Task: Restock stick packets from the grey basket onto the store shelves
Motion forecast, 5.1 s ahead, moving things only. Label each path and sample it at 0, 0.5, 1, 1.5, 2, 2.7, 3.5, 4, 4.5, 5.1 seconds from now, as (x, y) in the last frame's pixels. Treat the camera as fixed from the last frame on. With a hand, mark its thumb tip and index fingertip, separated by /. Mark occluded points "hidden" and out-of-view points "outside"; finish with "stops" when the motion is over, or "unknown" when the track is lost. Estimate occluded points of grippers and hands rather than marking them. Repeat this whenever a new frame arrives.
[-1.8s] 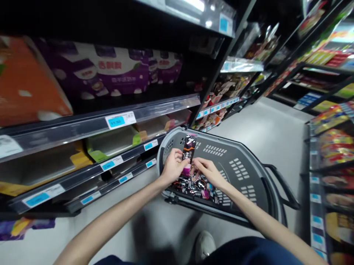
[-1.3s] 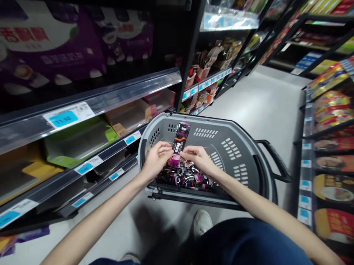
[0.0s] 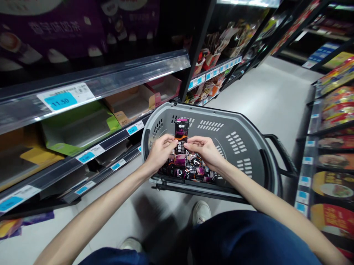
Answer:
black and purple stick packet: (181, 141) (181, 143) (180, 142) (180, 145) (180, 146) (177, 140) (176, 150) (177, 143) (177, 136) (172, 124)
left hand: (181, 140)/(177, 143) (182, 144)/(179, 142) (182, 145)/(179, 143) (183, 144)/(179, 144) (181, 142)/(174, 146) (175, 137)/(172, 138) (176, 146)/(177, 143) (173, 145)/(173, 139) (175, 147)/(172, 133) (174, 138)/(173, 140)
right hand: (184, 148)/(186, 143) (185, 143)/(186, 143) (185, 142)/(185, 143) (185, 144)/(184, 145) (184, 143)/(183, 145) (182, 146)/(180, 146) (176, 160)/(177, 156) unknown

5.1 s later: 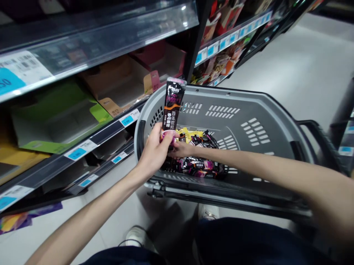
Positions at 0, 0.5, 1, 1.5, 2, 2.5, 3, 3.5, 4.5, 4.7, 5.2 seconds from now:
black and purple stick packet: (171, 112) (165, 111) (159, 109) (162, 113) (166, 113) (165, 113) (164, 113) (163, 114) (165, 116) (164, 116) (162, 115)
black and purple stick packet: hidden hidden (176, 97) (178, 94) (182, 90) (182, 91) (182, 94) (181, 94) (181, 94) (180, 94) (179, 97)
left hand: (174, 130)/(173, 132) (162, 124)/(169, 126) (160, 123)/(165, 120) (169, 128)/(170, 125) (170, 129)/(173, 123) (169, 128)/(172, 124) (173, 131)/(169, 129) (171, 135)/(168, 131) (166, 131)/(170, 130) (166, 131)/(169, 129) (174, 131)/(166, 127)

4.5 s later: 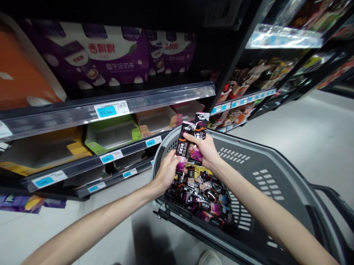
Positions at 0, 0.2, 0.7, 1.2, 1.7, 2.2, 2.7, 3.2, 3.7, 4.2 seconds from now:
black and purple stick packet: (184, 146) (184, 146) (183, 145) (186, 153) (183, 134) (190, 145) (191, 146) (192, 147) (200, 150) (197, 149)
black and purple stick packet: (199, 134) (199, 134) (198, 136) (209, 130) (218, 129) (228, 155) (229, 156) (231, 156) (226, 161) (221, 161)
left hand: (183, 158)/(186, 157) (183, 157)/(185, 157) (190, 159)/(183, 154) (182, 156)/(190, 156) (171, 143)/(170, 142) (168, 143)/(173, 142) (169, 145)/(174, 144) (168, 145)/(172, 145) (187, 159)/(182, 157) (193, 164)/(178, 165)
right hand: (185, 134)/(189, 138) (187, 130)/(191, 139) (196, 124)/(189, 134) (194, 125)/(202, 126) (206, 118)/(213, 122) (212, 149)/(222, 148) (213, 150)/(224, 149) (214, 150)/(223, 148) (215, 153)/(222, 157) (205, 159)/(209, 155)

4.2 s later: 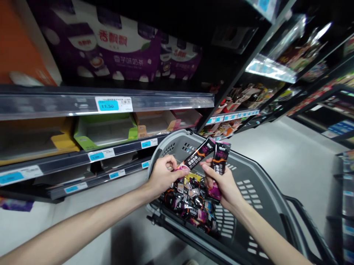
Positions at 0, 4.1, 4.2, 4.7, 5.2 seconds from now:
black and purple stick packet: (217, 169) hidden outside (199, 179) (202, 190)
left hand: (192, 170)/(176, 170) (185, 189)/(191, 181) (186, 183)/(190, 175) (196, 202)/(194, 177) (197, 207)/(192, 186)

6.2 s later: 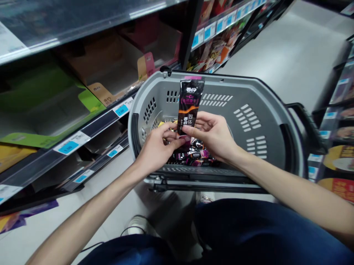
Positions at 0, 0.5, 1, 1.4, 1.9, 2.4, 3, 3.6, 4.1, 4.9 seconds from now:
black and purple stick packet: (188, 112) (178, 107) (183, 106) (181, 106) (181, 108) (183, 111) (182, 114) (181, 114) (182, 116) (184, 121)
left hand: (189, 139)/(185, 131) (180, 128)/(176, 128) (176, 125)/(174, 126) (175, 124)/(173, 124) (174, 123)/(172, 125) (174, 123)/(173, 124) (174, 126)/(174, 127) (178, 127)/(174, 127) (179, 128)/(175, 128) (183, 130)/(179, 130)
right hand: (183, 129)/(183, 120) (183, 131)/(185, 122) (183, 129)/(185, 123) (184, 129)/(187, 122) (183, 129)/(186, 124) (184, 125)/(188, 126) (184, 124)/(188, 124) (184, 124)/(187, 124) (182, 130)/(187, 125) (181, 130)/(184, 130)

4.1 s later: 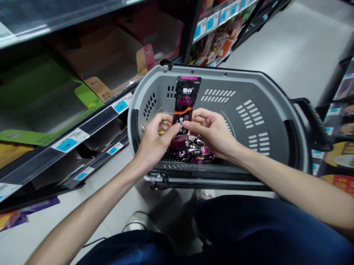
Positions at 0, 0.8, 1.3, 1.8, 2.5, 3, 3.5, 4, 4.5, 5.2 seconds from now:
black and purple stick packet: (183, 112) (186, 117) (188, 116) (188, 118) (188, 119) (186, 120) (187, 118) (187, 116) (189, 113) (193, 106)
left hand: (180, 124)/(176, 124) (184, 127)/(180, 127) (182, 125)/(179, 122) (181, 125)/(180, 125) (182, 127)/(180, 126) (182, 129)/(176, 123) (181, 128)/(175, 123) (181, 126)/(171, 123) (183, 130)/(175, 120) (186, 131)/(179, 122)
right hand: (183, 126)/(188, 121) (183, 126)/(185, 126) (185, 123)/(190, 126) (182, 126)/(179, 117) (184, 127)/(182, 119) (183, 128)/(181, 120) (186, 124)/(185, 117) (183, 127)/(189, 122) (186, 124)/(191, 119) (189, 118)/(189, 114)

